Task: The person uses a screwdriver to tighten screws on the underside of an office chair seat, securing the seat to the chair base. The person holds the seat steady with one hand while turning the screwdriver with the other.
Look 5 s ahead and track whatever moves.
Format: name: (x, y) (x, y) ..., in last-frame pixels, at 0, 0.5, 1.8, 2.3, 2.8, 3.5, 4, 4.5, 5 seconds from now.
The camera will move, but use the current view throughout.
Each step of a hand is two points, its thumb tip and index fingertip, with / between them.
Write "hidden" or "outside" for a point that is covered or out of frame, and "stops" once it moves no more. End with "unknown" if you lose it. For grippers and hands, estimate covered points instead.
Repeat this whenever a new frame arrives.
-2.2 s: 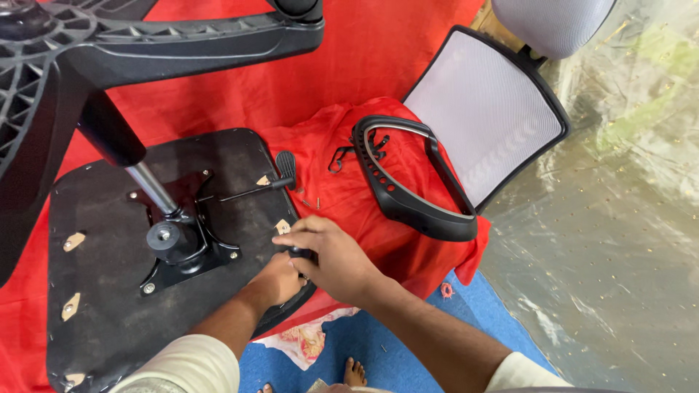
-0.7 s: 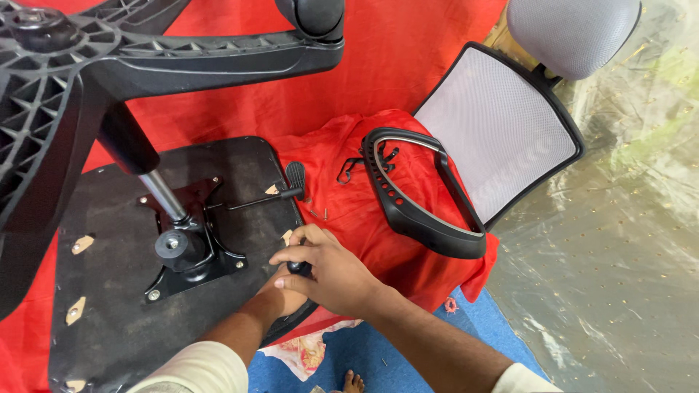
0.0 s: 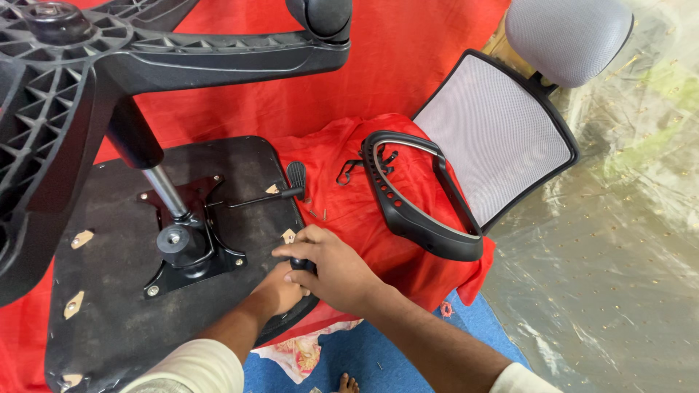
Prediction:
black-handled screwdriver: (303, 265) (295, 262) (302, 257) (293, 255) (293, 252) (306, 258) (323, 244) (325, 233) (320, 233)
left hand: (308, 287)/(314, 280) (309, 277)/(316, 272) (307, 284)/(306, 276) (309, 280)/(315, 272) (308, 280)/(311, 273) (306, 274)/(312, 262) (307, 277)/(308, 269) (298, 273)/(305, 263) (300, 272)/(305, 268)
right hand: (292, 281)/(277, 255) (281, 275)/(278, 252) (285, 265)/(283, 244) (276, 268)/(275, 247) (295, 263)/(283, 232) (294, 266)/(291, 248) (320, 253)/(306, 231) (325, 242)/(307, 220) (320, 247)/(301, 221)

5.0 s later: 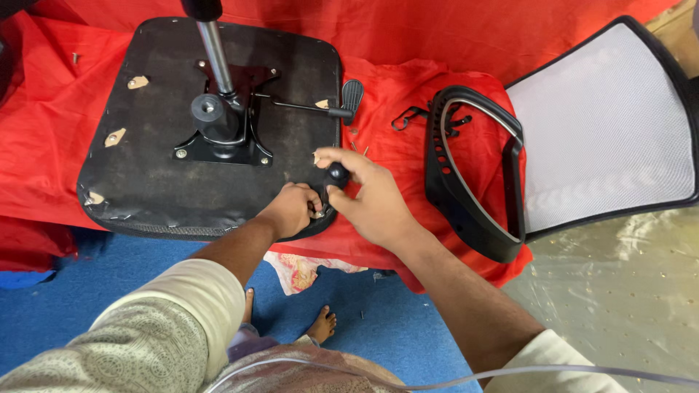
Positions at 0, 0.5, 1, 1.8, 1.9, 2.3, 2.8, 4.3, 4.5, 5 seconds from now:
black-handled screwdriver: (335, 178) (328, 186) (319, 197) (323, 192) (319, 190) (300, 192) (296, 187) (299, 193) (298, 187) (328, 184)
left hand: (311, 212)/(317, 211) (310, 212)/(317, 210) (313, 226)/(317, 217) (312, 225)/(317, 216) (310, 226)/(320, 216) (312, 223)/(330, 215) (311, 223)/(319, 213) (323, 219)/(330, 209) stops
right hand: (329, 192)/(321, 157) (323, 201)/(317, 168) (309, 211)/(302, 183) (313, 199)/(311, 165) (303, 195)/(309, 167) (289, 202)/(287, 172) (289, 202)/(285, 165) (278, 191)/(294, 182) (287, 192)/(292, 166) (315, 194)/(331, 166)

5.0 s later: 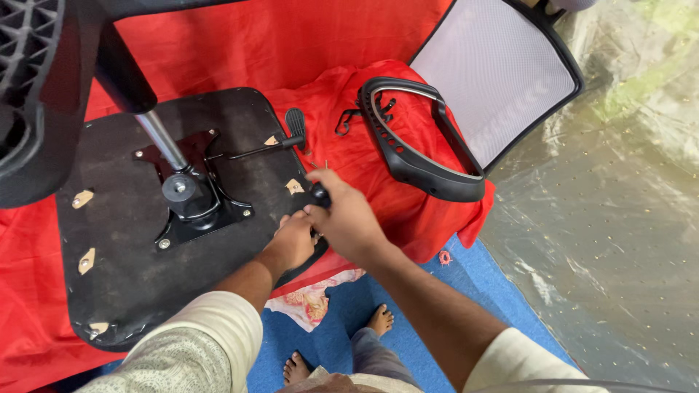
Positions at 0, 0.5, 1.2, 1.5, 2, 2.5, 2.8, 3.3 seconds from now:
black-handled screwdriver: (317, 198) (347, 187) (338, 184) (341, 183) (326, 184) (313, 195) (313, 202) (308, 218)
left hand: (314, 239)/(318, 224) (303, 234)/(317, 228) (301, 235)/(315, 226) (305, 234)/(313, 226) (307, 237)/(312, 227) (311, 244)/(314, 232) stops
right hand: (310, 211)/(312, 182) (336, 185)/(349, 166) (325, 182)/(343, 168) (326, 178)/(349, 169) (309, 191)/(327, 171) (299, 207)/(301, 185) (308, 219)/(296, 196) (306, 233)/(283, 214)

